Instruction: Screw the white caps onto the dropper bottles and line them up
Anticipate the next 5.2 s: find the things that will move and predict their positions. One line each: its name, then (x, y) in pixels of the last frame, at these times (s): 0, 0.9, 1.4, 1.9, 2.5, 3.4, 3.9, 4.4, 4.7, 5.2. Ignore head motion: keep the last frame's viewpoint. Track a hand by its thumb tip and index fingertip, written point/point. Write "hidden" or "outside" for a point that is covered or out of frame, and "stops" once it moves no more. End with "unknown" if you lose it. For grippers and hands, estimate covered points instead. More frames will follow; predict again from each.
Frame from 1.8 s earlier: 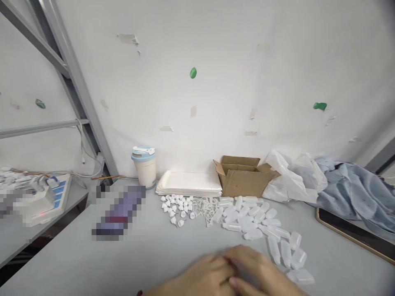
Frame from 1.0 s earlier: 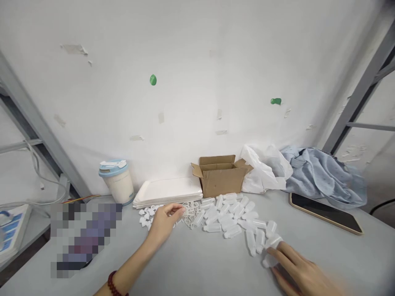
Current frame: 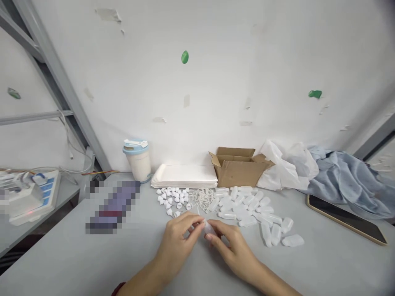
translucent dropper bottle: (209, 229) (213, 230) (215, 228) (215, 236) (213, 232) (169, 246) (147, 246) (146, 246) (144, 248) (150, 254)
thin white tether ring: (203, 220) (208, 221) (202, 218) (210, 222) (207, 221) (169, 227) (158, 224) (156, 226) hidden hidden
left hand: (201, 222)/(206, 224) (204, 226)/(212, 224) (205, 227)/(210, 235) (209, 228)/(209, 232) (204, 227)/(207, 230) (169, 254)/(174, 238) (143, 257)/(155, 236) (142, 259)/(155, 237) (142, 261)/(155, 240) (149, 269)/(161, 247)
right hand: (208, 233)/(204, 233) (214, 233)/(207, 220) (216, 232)/(207, 217) (216, 240)/(207, 222) (214, 235)/(207, 224) (205, 259)/(197, 224) (211, 237)/(206, 218) (211, 235)/(208, 220) (213, 234)/(209, 218) (213, 231)/(211, 218)

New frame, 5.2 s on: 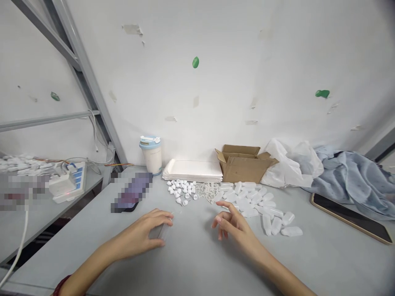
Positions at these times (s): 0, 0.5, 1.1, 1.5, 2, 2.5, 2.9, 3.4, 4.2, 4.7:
translucent dropper bottle: (288, 219) (288, 219) (288, 219) (288, 219) (288, 219) (287, 219) (287, 219) (287, 220) (228, 231) (228, 223)
thin white tether ring: hidden hidden hidden hidden hidden (212, 187) (201, 178) (201, 192) (224, 222) (225, 215)
left hand: (163, 243)/(172, 228) (166, 243)/(175, 224) (187, 200)/(189, 195) (195, 198)/(196, 195) (205, 197)/(205, 199) (211, 188)/(211, 193) (203, 180)/(201, 181) (199, 193)/(201, 195) (222, 224)/(228, 228) (218, 223)/(230, 219)
right hand: (218, 214)/(216, 206) (216, 218)/(214, 208) (221, 214)/(218, 205) (230, 208)/(227, 198) (244, 200)/(243, 199) (275, 218)/(286, 228) (290, 223)/(284, 218) (309, 240)/(295, 233) (225, 245)/(234, 249) (227, 232)/(220, 215)

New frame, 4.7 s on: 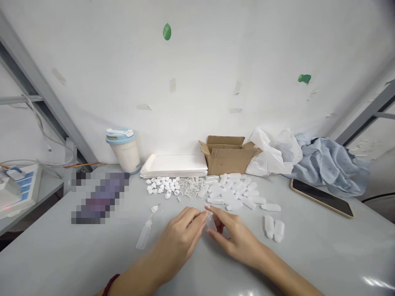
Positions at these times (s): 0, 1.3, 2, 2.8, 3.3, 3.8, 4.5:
translucent dropper bottle: (210, 223) (205, 227) (151, 236) (149, 234) stops
translucent dropper bottle: (268, 226) (281, 236) hidden hidden hidden hidden hidden
translucent dropper bottle: (279, 231) (292, 247) hidden hidden hidden hidden hidden
thin white tether ring: (208, 213) (204, 210) (156, 215) (157, 212) hidden hidden (157, 212)
thin white tether ring: hidden hidden hidden hidden hidden (182, 194) (199, 209)
left hand: (200, 223)/(213, 217) (198, 235)/(209, 219) (153, 247)/(164, 226) (144, 248)/(161, 226) (162, 222)/(171, 207) (177, 196)/(180, 203) (193, 212)/(200, 213)
right hand: (210, 230)/(203, 212) (278, 250)/(276, 226) (239, 207)/(247, 211) (218, 180)/(224, 181) (220, 181)/(223, 178) (234, 174)/(248, 189) (196, 235)/(202, 244)

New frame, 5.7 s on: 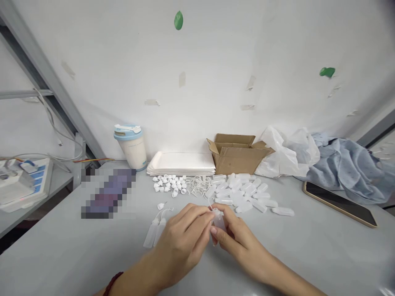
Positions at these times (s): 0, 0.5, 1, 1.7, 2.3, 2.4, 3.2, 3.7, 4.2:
translucent dropper bottle: (218, 222) (218, 225) (215, 225) (213, 224) (167, 233) (167, 236) stops
thin white tether ring: (213, 210) (218, 214) (216, 210) (211, 209) (174, 211) stops
thin white tether ring: hidden hidden hidden hidden hidden hidden hidden (194, 189) (184, 179)
left hand: (206, 224)/(219, 220) (206, 231)/(221, 214) (212, 235)/(221, 213) (206, 231)/(216, 219) (158, 243)/(174, 219) (157, 244)/(173, 221) (186, 195)/(193, 190) (192, 192)/(190, 193) (187, 181)/(187, 188)
right hand: (212, 226)/(206, 211) (215, 218)/(209, 230) (214, 220)/(204, 215) (208, 228)/(199, 209) (202, 253)/(192, 233) (202, 252)/(192, 233) (221, 195)/(212, 193) (218, 190)/(212, 194) (220, 187)/(216, 185)

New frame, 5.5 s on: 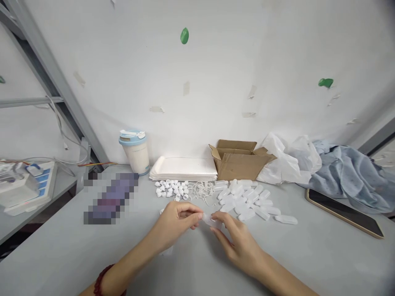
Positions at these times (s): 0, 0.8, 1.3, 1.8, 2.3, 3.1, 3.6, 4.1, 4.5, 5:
translucent dropper bottle: (214, 222) (216, 221) (213, 224) (219, 231) (190, 230) (179, 241) (175, 242) (175, 242) (179, 242) (178, 247)
thin white tether ring: (203, 215) (208, 215) (205, 210) (197, 210) (190, 211) (183, 218) stops
left hand: (205, 215)/(205, 219) (208, 211)/(213, 223) (209, 223)/(209, 238) (213, 238)/(222, 225) (184, 242)/(197, 215) (168, 256)/(186, 225) (166, 254)/(183, 232) (165, 254)/(181, 234) (169, 255)/(183, 231) (165, 258)/(183, 237)
right hand: (216, 228)/(210, 220) (216, 230)/(208, 211) (213, 224)/(202, 217) (212, 223)/(207, 224) (216, 222)/(212, 219) (212, 224)/(209, 224) (212, 226)/(209, 225) (211, 226)/(209, 228) (215, 223)/(212, 224) (218, 219)/(215, 222)

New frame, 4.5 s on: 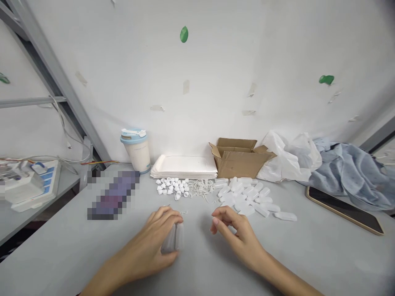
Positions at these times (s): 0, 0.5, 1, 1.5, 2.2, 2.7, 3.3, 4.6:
translucent dropper bottle: hidden hidden hidden hidden (224, 204) (215, 214) (216, 222) (216, 227)
thin white tether ring: hidden hidden hidden hidden (207, 187) (202, 209) (207, 211) (207, 214)
left hand: (170, 250)/(184, 228) (166, 253)/(184, 233) (164, 252)/(183, 232) (174, 245)/(186, 223) (204, 188)/(205, 193) (205, 209)/(199, 219) (208, 213)/(204, 221) (214, 222)/(215, 221)
right hand: (214, 219)/(212, 221) (217, 215)/(214, 219) (223, 209)/(219, 213) (227, 199)/(224, 204) (233, 211)/(222, 209) (215, 218)/(210, 208) (217, 228)/(211, 217) (212, 232)/(210, 215)

